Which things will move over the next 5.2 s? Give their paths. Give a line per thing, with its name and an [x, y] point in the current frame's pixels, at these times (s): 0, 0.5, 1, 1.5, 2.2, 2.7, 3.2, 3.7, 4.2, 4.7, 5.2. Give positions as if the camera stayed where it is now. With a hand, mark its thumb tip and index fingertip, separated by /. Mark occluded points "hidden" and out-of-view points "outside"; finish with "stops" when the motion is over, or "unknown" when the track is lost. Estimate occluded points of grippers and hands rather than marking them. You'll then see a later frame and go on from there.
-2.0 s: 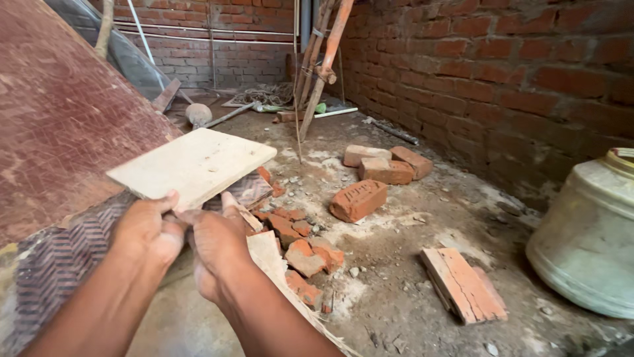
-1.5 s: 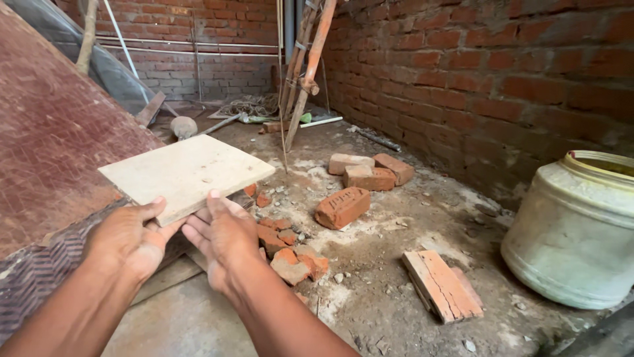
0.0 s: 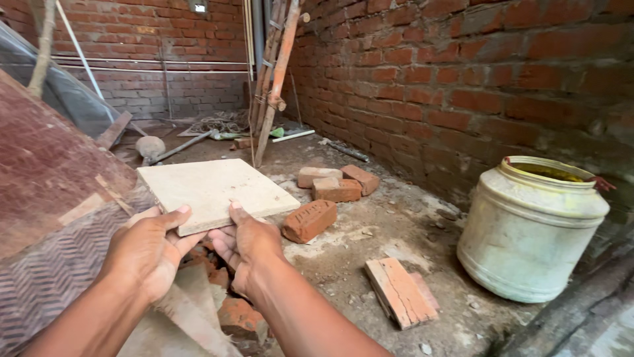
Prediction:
cream rectangular board: [216, 192] [123, 195] [51, 224] [63, 234] [56, 248] [154, 226] stops
cracked orange wooden block: [399, 292] [399, 292] [399, 292] [399, 292] [399, 292] [399, 292] [399, 292] [399, 292] [406, 292] [414, 299] [400, 300]
left hand: [183, 209]/[186, 198] [95, 218]/[97, 200] [43, 245]/[48, 233] [74, 272]/[72, 265] [124, 236]/[54, 220] [287, 234]/[258, 207] [365, 271]/[344, 249] [418, 321]/[396, 278] [413, 332]/[410, 330] [420, 338]/[420, 329] [393, 333]/[383, 325]
right hand: [235, 206]/[225, 217] [164, 218]/[155, 226] [89, 245]/[96, 237] [86, 269]/[109, 246] [171, 237]/[178, 214] [283, 234]/[285, 219] [383, 257]/[387, 243] [421, 293]/[428, 288] [429, 324]/[439, 320] [433, 332]/[439, 329] [422, 333]/[434, 328]

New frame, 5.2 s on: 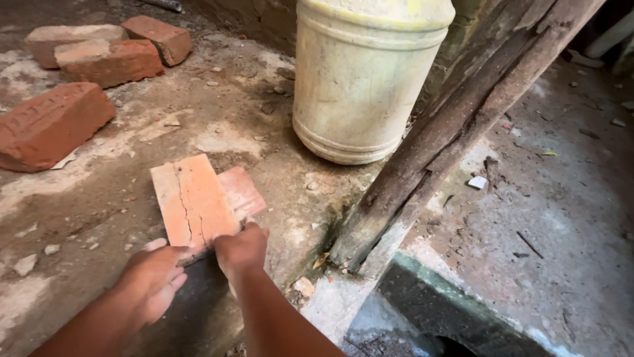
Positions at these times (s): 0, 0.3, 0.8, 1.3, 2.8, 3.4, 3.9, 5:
cracked orange wooden block: [193, 203] [185, 201] [174, 204] [101, 143] hidden hidden hidden hidden
left hand: [189, 249]/[182, 241] [165, 230]/[165, 236] [150, 223]/[157, 219] [86, 168]/[101, 169] unknown
right hand: [215, 240]/[239, 225] [219, 211]/[228, 219] [205, 195]/[205, 209] [132, 115]/[142, 152] unknown

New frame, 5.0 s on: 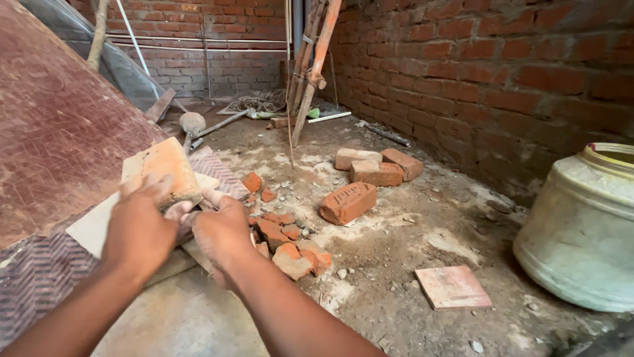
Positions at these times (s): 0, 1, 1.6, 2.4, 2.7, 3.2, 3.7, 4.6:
cracked orange wooden block: [161, 174] [200, 175] hidden hidden hidden hidden hidden hidden
thin pink stained plywood piece: [452, 288] [452, 288] [452, 288] [461, 292] [464, 298] [466, 303] [478, 223] outside
left hand: [183, 208]/[166, 179] [369, 243]/[354, 203] [469, 308]/[452, 259] [455, 335]/[429, 289] [476, 352]/[445, 301] [462, 323]/[442, 304] [433, 212]/[424, 213] outside
right hand: [186, 218]/[196, 190] [378, 219]/[370, 203] [485, 251]/[478, 241] [500, 311]/[516, 306] [485, 326]/[499, 323] [498, 317]/[514, 313] [527, 248]/[527, 243] outside

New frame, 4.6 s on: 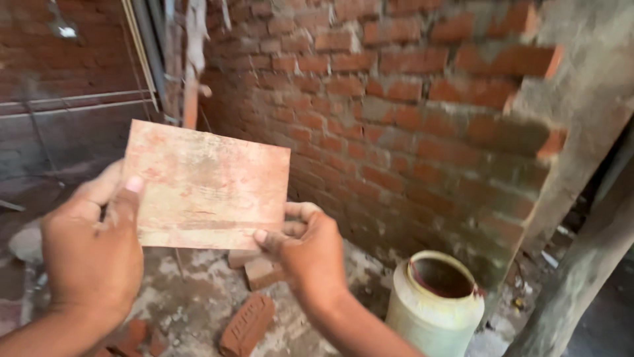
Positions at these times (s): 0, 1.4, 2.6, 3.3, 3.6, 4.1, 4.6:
thin pink stained plywood piece: [208, 188] outside outside outside outside outside outside
left hand: [135, 182]/[136, 159] outside outside outside outside outside outside
right hand: [256, 231]/[266, 212] [94, 9]/outside [61, 26]/[48, 15] outside outside outside outside

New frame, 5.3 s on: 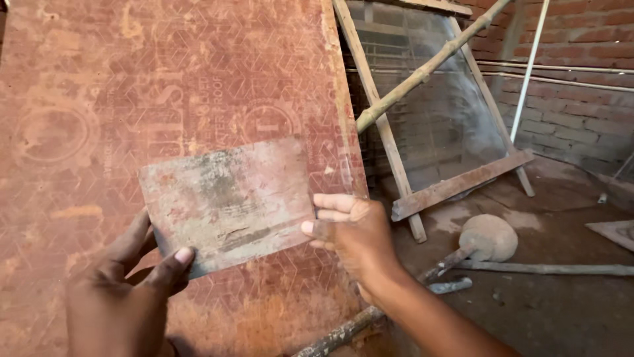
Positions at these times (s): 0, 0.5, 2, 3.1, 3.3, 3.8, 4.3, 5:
thin pink stained plywood piece: [229, 204] [270, 299] [289, 330] outside outside outside outside hidden
left hand: [180, 255]/[148, 219] [234, 330]/[227, 313] [254, 350]/[235, 335] outside/[154, 326] outside/[74, 342] outside unknown
right hand: [305, 222]/[314, 198] [317, 299]/[316, 287] [319, 311]/[325, 309] [197, 343]/[197, 335] outside outside unknown

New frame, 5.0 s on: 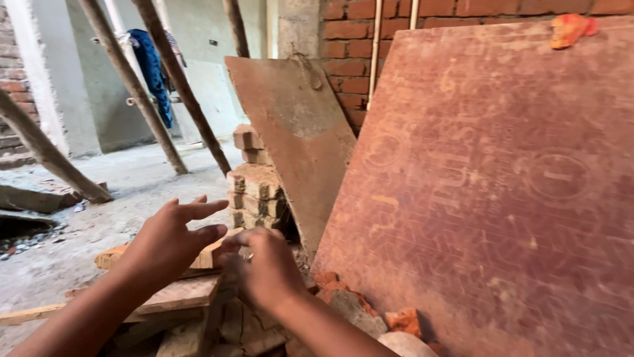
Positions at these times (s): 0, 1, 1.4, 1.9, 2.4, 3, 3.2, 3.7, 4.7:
cracked orange wooden block: [200, 256] [184, 242] [181, 246] [175, 246] [167, 248] [168, 244] [173, 240] [179, 224] [331, 243]
left hand: [226, 227]/[224, 200] [183, 273]/[174, 240] [180, 278]/[176, 249] [166, 278]/[171, 253] [169, 282]/[175, 247] [174, 267]/[177, 241] [174, 259]/[180, 228] [185, 250]/[187, 215] [322, 264]/[328, 222]
right hand: [220, 257]/[229, 245] [205, 261]/[208, 254] [202, 273]/[208, 260] [201, 268]/[202, 255] [196, 273]/[201, 254] [203, 259]/[204, 256] [206, 254]/[197, 239] [213, 231]/[206, 219] [355, 254]/[343, 229]

